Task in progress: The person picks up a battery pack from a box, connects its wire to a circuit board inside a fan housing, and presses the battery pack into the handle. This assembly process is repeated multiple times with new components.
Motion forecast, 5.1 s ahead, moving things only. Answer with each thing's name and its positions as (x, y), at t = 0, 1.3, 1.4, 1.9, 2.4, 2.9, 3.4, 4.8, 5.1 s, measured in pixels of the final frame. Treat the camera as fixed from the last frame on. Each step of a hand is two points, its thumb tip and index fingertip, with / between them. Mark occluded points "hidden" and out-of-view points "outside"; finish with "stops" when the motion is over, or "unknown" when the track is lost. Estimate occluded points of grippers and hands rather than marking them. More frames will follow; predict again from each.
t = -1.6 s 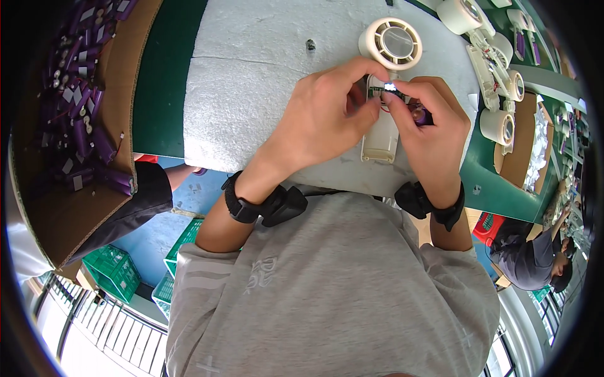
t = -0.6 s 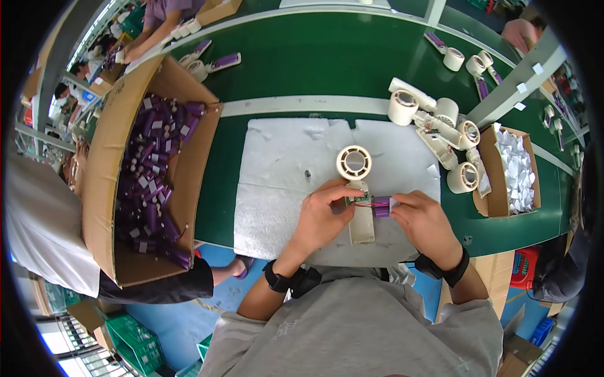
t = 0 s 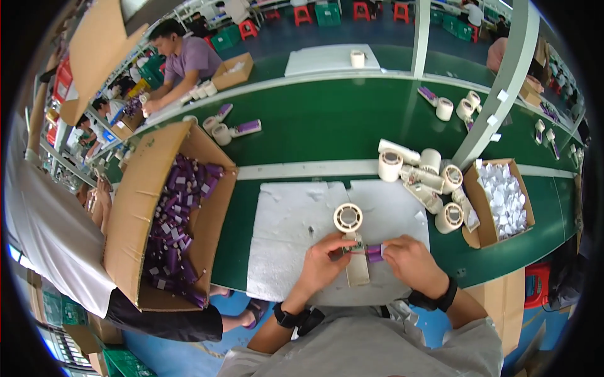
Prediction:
white handheld fan housing: (353, 240) (348, 246) (348, 247) (345, 241) (342, 243) (338, 242) (330, 223) (358, 132) (358, 132)
purple battery pack: (377, 253) (361, 264) (363, 265) (349, 263) (344, 262) (338, 261) (328, 247) (388, 155) (388, 155)
white handheld fan housing: (409, 173) (409, 173) (409, 173) (409, 173) (409, 173) (409, 173) (409, 173) (399, 179) (360, 217)
purple battery pack: hidden hidden hidden hidden hidden hidden hidden (343, 236) (325, 235)
left hand: (346, 256)/(354, 243) (347, 264)/(352, 249) (348, 264)/(353, 250) (345, 257)/(351, 244) (344, 261)/(349, 246) (344, 270)/(346, 245) (326, 271)/(319, 240) (343, 234)/(343, 220) (319, 227)/(322, 219)
right hand: (386, 259)/(389, 257) (376, 288)/(357, 262) (377, 291)/(360, 260) (361, 286)/(350, 258) (360, 282)/(354, 269) (350, 284)/(345, 254) (345, 256)/(337, 229) (405, 195)/(400, 182) (367, 234)/(356, 219)

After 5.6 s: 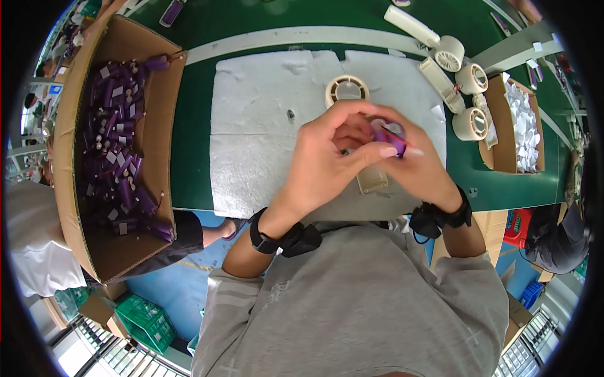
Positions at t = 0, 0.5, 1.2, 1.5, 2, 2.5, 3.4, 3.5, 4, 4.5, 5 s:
purple battery pack: (389, 139) (368, 153) (383, 157) (380, 153) (375, 146) (372, 146) (372, 139) (370, 136) (375, 141) (385, 143) (382, 146)
left hand: (382, 145)/(368, 112) (339, 155)/(335, 130) (335, 164)/(348, 151) (341, 155)/(341, 139) (336, 151)/(337, 138) (330, 149)/(329, 126) (329, 144)/(333, 123) (326, 141)/(330, 123) (335, 150)/(339, 132) (355, 162)/(354, 128) (344, 155)/(345, 133)
right hand: (369, 142)/(371, 108) (356, 145)/(353, 135) (366, 152)/(361, 142) (364, 126)/(359, 118) (350, 144)/(352, 139) (348, 143)/(350, 140) (345, 138)/(344, 115) (342, 137)/(340, 112) (352, 143)/(349, 121) (365, 145)/(363, 129) (360, 140)/(357, 128)

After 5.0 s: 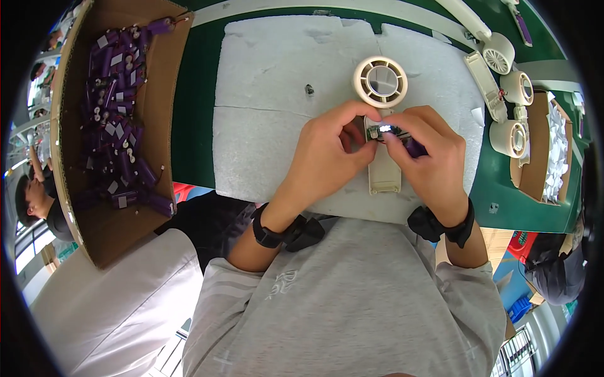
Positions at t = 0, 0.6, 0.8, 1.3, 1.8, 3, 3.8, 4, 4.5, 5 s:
purple battery pack: (416, 147) (410, 152) (409, 154) (413, 149) (412, 156) (427, 145) (434, 156) (433, 160) (439, 157) (433, 192)
left hand: (369, 148)/(373, 122) (370, 149)/(375, 121) (369, 151)/(376, 122) (368, 151)/(374, 122) (368, 155)/(372, 126) (368, 145)/(385, 124) (382, 155)/(397, 134) (381, 158)/(395, 138) (383, 154)/(398, 133) (385, 150)/(400, 129)
right hand: (390, 135)/(390, 121) (390, 138)/(389, 123) (389, 140)/(387, 124) (390, 138)/(385, 120) (388, 141)/(382, 126) (427, 166)/(430, 135) (449, 166)/(453, 167) (447, 172)/(453, 169) (505, 163)/(523, 137) (428, 205)/(414, 159)

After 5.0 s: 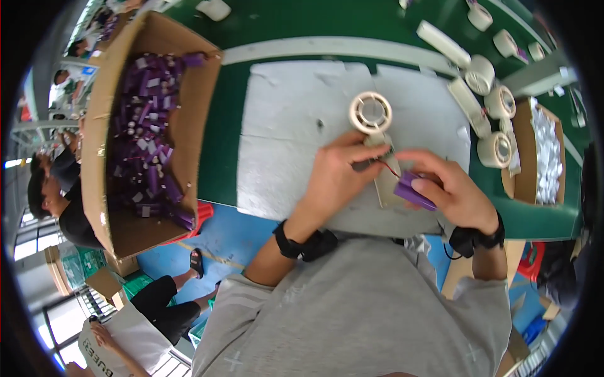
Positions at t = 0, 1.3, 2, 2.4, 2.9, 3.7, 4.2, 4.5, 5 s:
white handheld fan housing: (379, 145) (377, 138) (377, 130) (376, 137) outside outside hidden hidden hidden
purple battery pack: (417, 191) (382, 179) (379, 166) (378, 173) outside outside hidden hidden hidden
white handheld fan housing: (464, 60) (464, 60) (464, 60) (464, 60) (450, 47) (380, 139) (378, 134) stops
purple battery pack: (194, 59) (194, 59) (194, 59) (194, 59) (194, 59) (191, 64) (393, 157) (397, 156) (386, 163)
left hand: (376, 162)/(386, 144) (364, 155)/(376, 140) (368, 160)/(378, 129) (364, 171)/(377, 137) (305, 142)/(289, 108) (209, 61)/(193, 59) (373, 155)/(362, 125) (361, 154)/(360, 133) (345, 154)/(357, 144)
right hand: (414, 203)/(398, 165) (393, 202)/(376, 163) (383, 187)/(374, 145) (382, 197)/(370, 154) (404, 35)/(402, 2) (383, 212)/(380, 202) (388, 161)/(384, 135) (378, 155)/(387, 146) (373, 159)/(372, 149)

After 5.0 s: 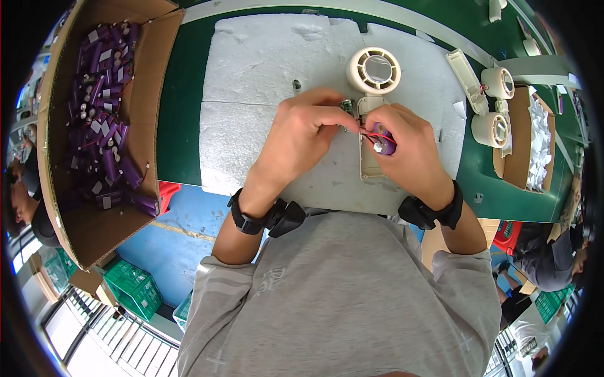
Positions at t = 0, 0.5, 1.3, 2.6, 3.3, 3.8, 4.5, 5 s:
purple battery pack: (383, 141) (416, 150) (407, 131) (411, 137) (390, 132) (393, 133) (404, 134) (409, 135)
left hand: (335, 129)/(351, 117) (356, 142)/(363, 129) (357, 131)/(360, 124) (358, 130)/(364, 106) (350, 124)/(356, 107) (349, 126)/(357, 110) (357, 127)/(369, 106) (358, 128)/(378, 117)
right hand: (368, 136)/(370, 125) (381, 149)/(388, 149) (374, 130)/(374, 120) (373, 127)/(376, 118) (366, 124)/(365, 100) (368, 125)/(367, 101) (378, 123)/(381, 107) (385, 130)/(389, 113)

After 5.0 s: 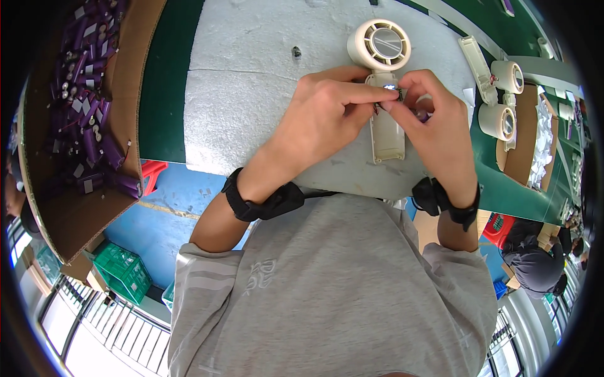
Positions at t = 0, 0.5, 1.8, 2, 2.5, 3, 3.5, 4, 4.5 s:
purple battery pack: (423, 113) (434, 131) (434, 128) (430, 134) (446, 123) (437, 156) (398, 137) (390, 128) (397, 127)
left hand: (366, 100)/(390, 90) (375, 108)/(401, 90) (387, 108)/(405, 87) (385, 108)/(404, 88) (382, 103)/(400, 81) (380, 104)/(400, 81) (382, 101)/(400, 83) (378, 110)/(398, 85) (386, 120)/(402, 77)
right hand: (395, 106)/(401, 87) (433, 140)/(437, 125) (443, 143)/(448, 139) (440, 145)/(446, 138) (452, 126)/(465, 93) (433, 205)/(416, 118) (394, 166)/(400, 107) (388, 156)/(393, 117) (391, 157)/(396, 98)

